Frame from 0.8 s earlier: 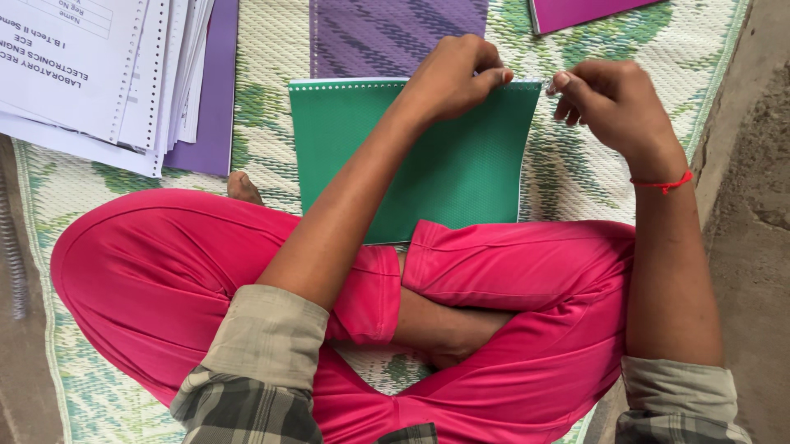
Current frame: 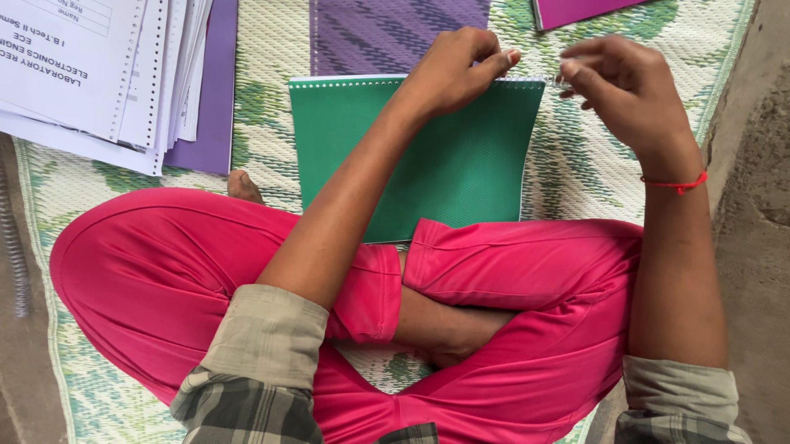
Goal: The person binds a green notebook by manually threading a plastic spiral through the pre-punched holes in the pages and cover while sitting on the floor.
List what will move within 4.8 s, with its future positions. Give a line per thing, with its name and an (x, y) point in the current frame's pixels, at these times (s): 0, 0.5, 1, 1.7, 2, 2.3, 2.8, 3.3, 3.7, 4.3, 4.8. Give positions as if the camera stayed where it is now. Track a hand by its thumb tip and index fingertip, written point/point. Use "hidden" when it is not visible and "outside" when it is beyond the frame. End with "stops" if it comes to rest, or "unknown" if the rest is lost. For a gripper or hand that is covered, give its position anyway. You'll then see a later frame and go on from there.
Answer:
left hand: (515, 54)/(488, 68) (496, 81)/(496, 72) (496, 100)/(495, 61) (519, 49)/(467, 81) (518, 47)/(476, 75) (515, 45)/(473, 74) (498, 72)/(490, 71) (482, 84)/(490, 73) (485, 88)/(489, 68) (509, 73)/(490, 55) (510, 54)/(476, 68)
right hand: (568, 72)/(564, 68) (558, 80)/(560, 80) (548, 97)/(567, 85) (561, 79)/(555, 96) (549, 91)/(568, 83) (558, 86)/(564, 69) (558, 78)/(551, 80) (556, 86)/(551, 80) (549, 94)/(559, 82) (570, 79)/(565, 89) (554, 94)/(575, 89)

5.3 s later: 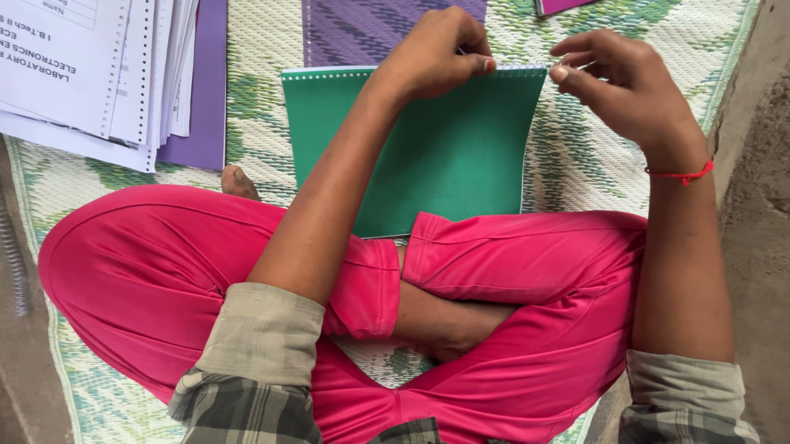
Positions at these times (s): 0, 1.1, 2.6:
left hand: (492, 66)/(484, 60) (495, 55)/(463, 64) (472, 68)/(473, 55)
right hand: (557, 73)/(556, 50) (557, 73)/(560, 72) (574, 52)/(570, 48)

